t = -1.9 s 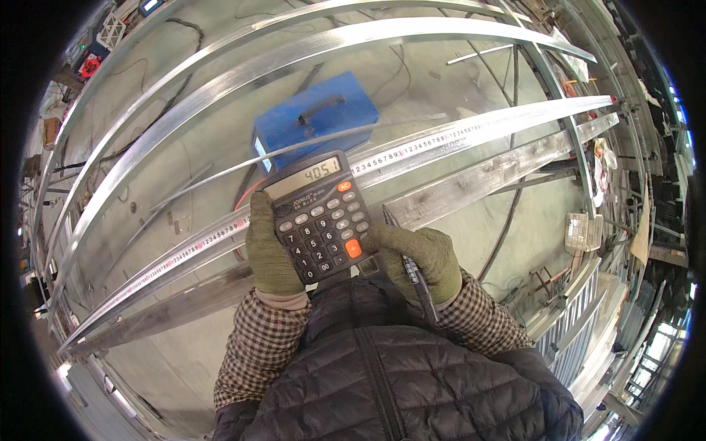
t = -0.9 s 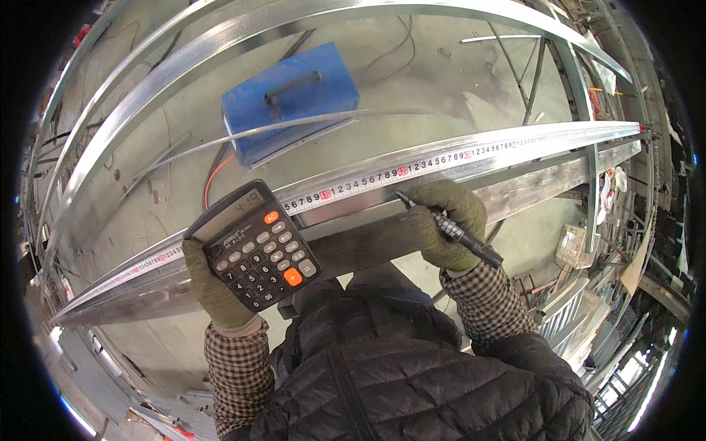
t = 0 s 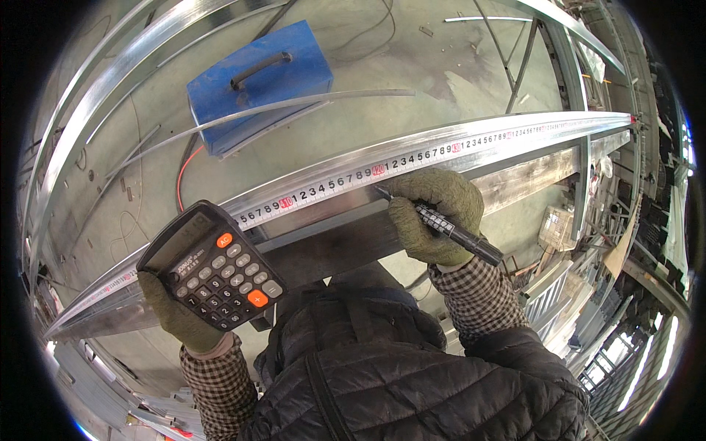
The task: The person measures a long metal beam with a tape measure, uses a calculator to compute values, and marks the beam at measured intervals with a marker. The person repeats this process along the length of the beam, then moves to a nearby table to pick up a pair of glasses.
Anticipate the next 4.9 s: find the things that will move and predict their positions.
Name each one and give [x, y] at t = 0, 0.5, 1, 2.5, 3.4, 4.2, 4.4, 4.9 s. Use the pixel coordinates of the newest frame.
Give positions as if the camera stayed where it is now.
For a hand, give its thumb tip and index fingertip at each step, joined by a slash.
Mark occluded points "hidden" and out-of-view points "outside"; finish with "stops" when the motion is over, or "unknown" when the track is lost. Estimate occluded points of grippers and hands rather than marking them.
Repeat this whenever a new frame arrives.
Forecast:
black desktop calculator: [212, 267] [212, 271] [297, 311] [163, 355] [134, 346] [184, 369] [201, 368] [261, 380]
black marker pen: [441, 225] [462, 215] [417, 256] [161, 308] hidden hidden [253, 353] [312, 363]
left hand: [141, 278]/[171, 234] [143, 283]/[172, 240] [188, 329]/[223, 293] [123, 365]/[127, 346] [101, 356]/[106, 336] [127, 357]/[157, 358] [140, 360]/[173, 359] [204, 377]/[247, 371]
right hand: [387, 201]/[391, 188] [410, 200]/[410, 187] [363, 235]/[354, 216] [159, 319]/[160, 309] [149, 319]/[144, 329] [214, 348]/[190, 349] [235, 344]/[206, 344] [267, 371]/[261, 353]

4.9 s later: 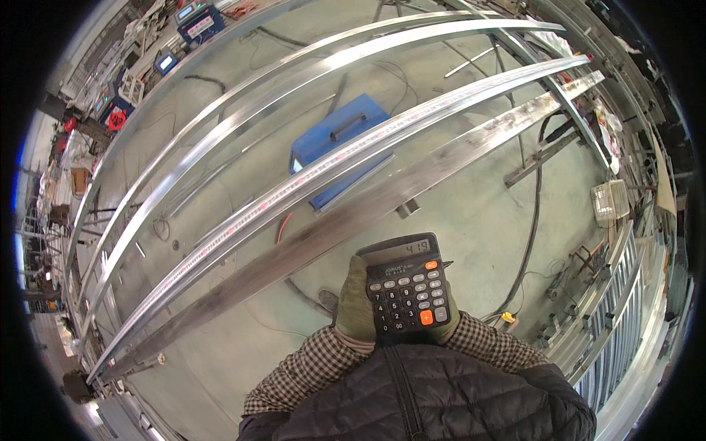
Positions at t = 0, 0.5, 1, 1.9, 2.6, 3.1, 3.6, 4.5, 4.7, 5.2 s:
black desktop calculator: [405, 286] [480, 262] [517, 206] [509, 106] [470, 117] [440, 130] stops
black marker pen: [448, 266] [510, 261] [546, 203] [564, 130] [543, 107] [512, 112] [509, 105] stops
left hand: [354, 256]/[397, 248] [458, 218]/[488, 229] [500, 155]/[519, 174] [480, 77]/[496, 89] [436, 96]/[450, 98] [404, 114]/[416, 116] stops
right hand: [406, 295]/[398, 279] [466, 277]/[463, 262] [516, 208]/[525, 200] [547, 131]/[554, 122] [536, 103]/[522, 93] [494, 112]/[491, 108] [486, 107]/[487, 100] stops

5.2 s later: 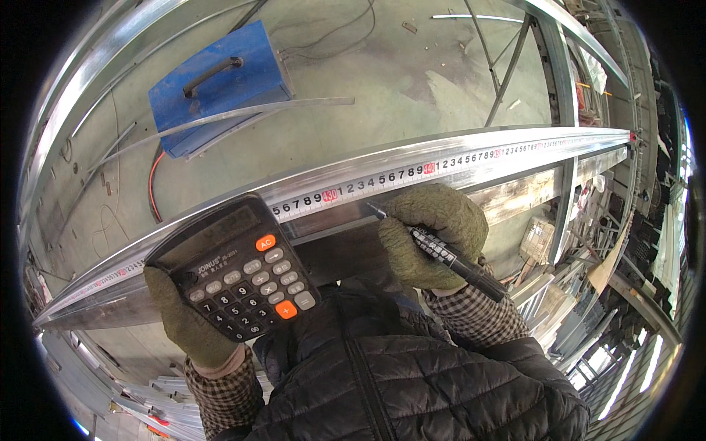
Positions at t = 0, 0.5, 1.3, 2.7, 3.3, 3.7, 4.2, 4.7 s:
black desktop calculator: [235, 268] [235, 267] [236, 274] [310, 266] [294, 241] [302, 248] [293, 245] [283, 249]
black marker pen: [438, 250] [436, 248] [470, 285] [455, 315] [482, 261] [482, 239] [480, 237] [517, 224]
left hand: [151, 267]/[194, 224] [150, 269]/[191, 223] [142, 262]/[200, 210] [206, 232]/[285, 190] [203, 219]/[266, 189] [200, 229]/[297, 185] [195, 233]/[261, 191] [190, 237]/[240, 197]
right hand: [381, 219]/[394, 205] [378, 220]/[391, 206] [410, 255]/[415, 236] [424, 289]/[430, 278] [444, 241]/[442, 213] [448, 214]/[444, 196] [439, 218]/[443, 198] [478, 196]/[486, 184]

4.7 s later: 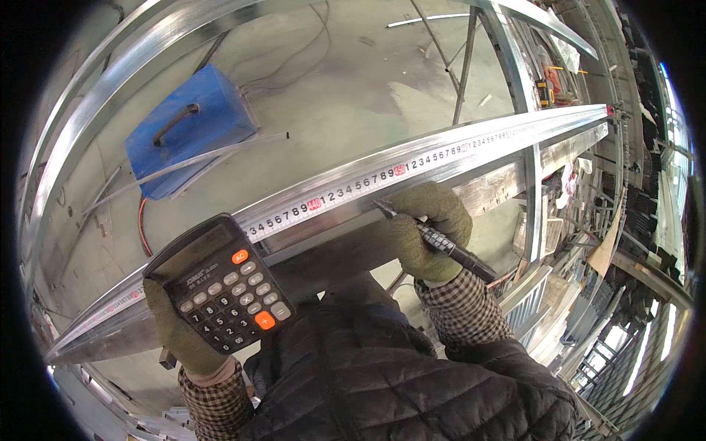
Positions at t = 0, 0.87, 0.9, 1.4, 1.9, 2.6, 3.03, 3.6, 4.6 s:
black desktop calculator: [221, 284] [215, 293] [215, 293] [215, 293] [216, 288] [215, 286] [217, 305] [281, 298] [323, 341]
black marker pen: [438, 240] [448, 229] [448, 229] [458, 231] [416, 247] [451, 246] [440, 277] [428, 354] [452, 393]
left hand: [148, 281]/[183, 245] [142, 291]/[171, 255] [142, 291]/[171, 255] [144, 291]/[170, 256] [145, 287]/[177, 249] [146, 284]/[181, 247] [134, 318]/[172, 257] [159, 316]/[220, 233] [198, 349]/[263, 280]
right hand: [388, 217]/[394, 204] [396, 205]/[409, 189] [397, 204]/[409, 189] [403, 205]/[415, 202] [368, 225]/[379, 210] [397, 220]/[403, 210] [395, 259]/[398, 241] [382, 360]/[387, 373] [383, 398]/[395, 404]

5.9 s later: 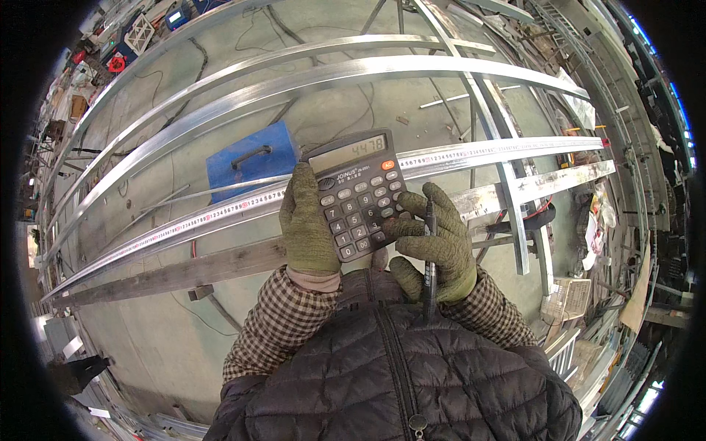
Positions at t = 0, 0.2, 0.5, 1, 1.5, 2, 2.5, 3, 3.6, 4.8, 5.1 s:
black desktop calculator: [357, 195] [361, 195] [362, 200] [357, 196] [365, 204] [369, 193] [381, 191] [369, 197] [346, 198] [352, 209] [349, 214]
black marker pen: [430, 261] [412, 265] [396, 275] [420, 261] [416, 248] [460, 252] [470, 242] [480, 218] [486, 217] [470, 185] [469, 186]
left hand: [298, 166]/[336, 160] [304, 165]/[344, 161] [306, 167]/[344, 166] [300, 167]/[339, 162] [309, 170]/[349, 167] [314, 161]/[348, 156] [326, 164]/[355, 159] [320, 170]/[344, 165] [303, 172]/[328, 168] [304, 191]/[327, 182] [299, 196]/[322, 185]
right hand: [391, 262]/[392, 250] [381, 271]/[378, 260] [372, 279]/[366, 265] [386, 263]/[384, 251] [383, 254]/[383, 230] [424, 254]/[432, 228] [438, 246]/[447, 227] [458, 219]/[455, 194] [470, 204]/[459, 194] [444, 178]/[443, 170] [442, 179]/[443, 170]

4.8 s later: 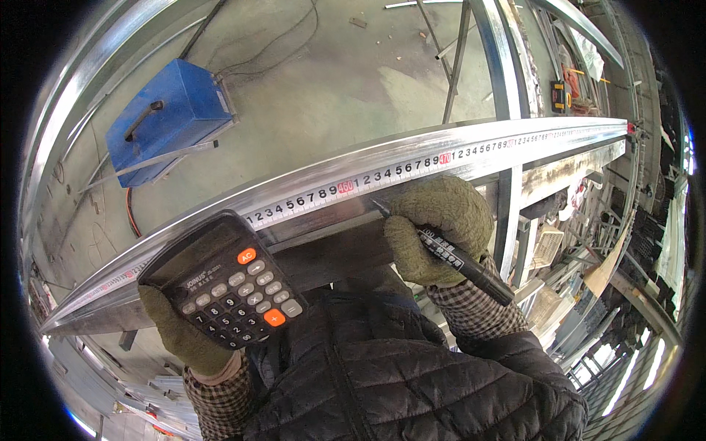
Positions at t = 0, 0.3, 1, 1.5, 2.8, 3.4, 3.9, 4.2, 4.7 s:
black desktop calculator: [224, 280] [223, 282] [225, 279] [232, 283] [357, 216] [346, 220] [348, 221] [341, 222] [337, 224]
black marker pen: [443, 249] [442, 250] [440, 248] [485, 261] [532, 257] [518, 228] [526, 213] stops
left hand: [142, 292]/[175, 242] [143, 295]/[171, 246] [144, 291]/[176, 241] [142, 280]/[194, 228] [259, 184]/[318, 149] [243, 201]/[310, 166] [243, 208]/[309, 170] [236, 214]/[299, 173] [234, 217]/[290, 178]
right hand: [393, 214]/[392, 201] [387, 216]/[391, 200] [384, 212]/[389, 200] [436, 233]/[439, 220] [499, 245]/[503, 216] [479, 213]/[488, 193] [484, 192]/[499, 175] [484, 188]/[494, 172] [482, 187]/[495, 170]

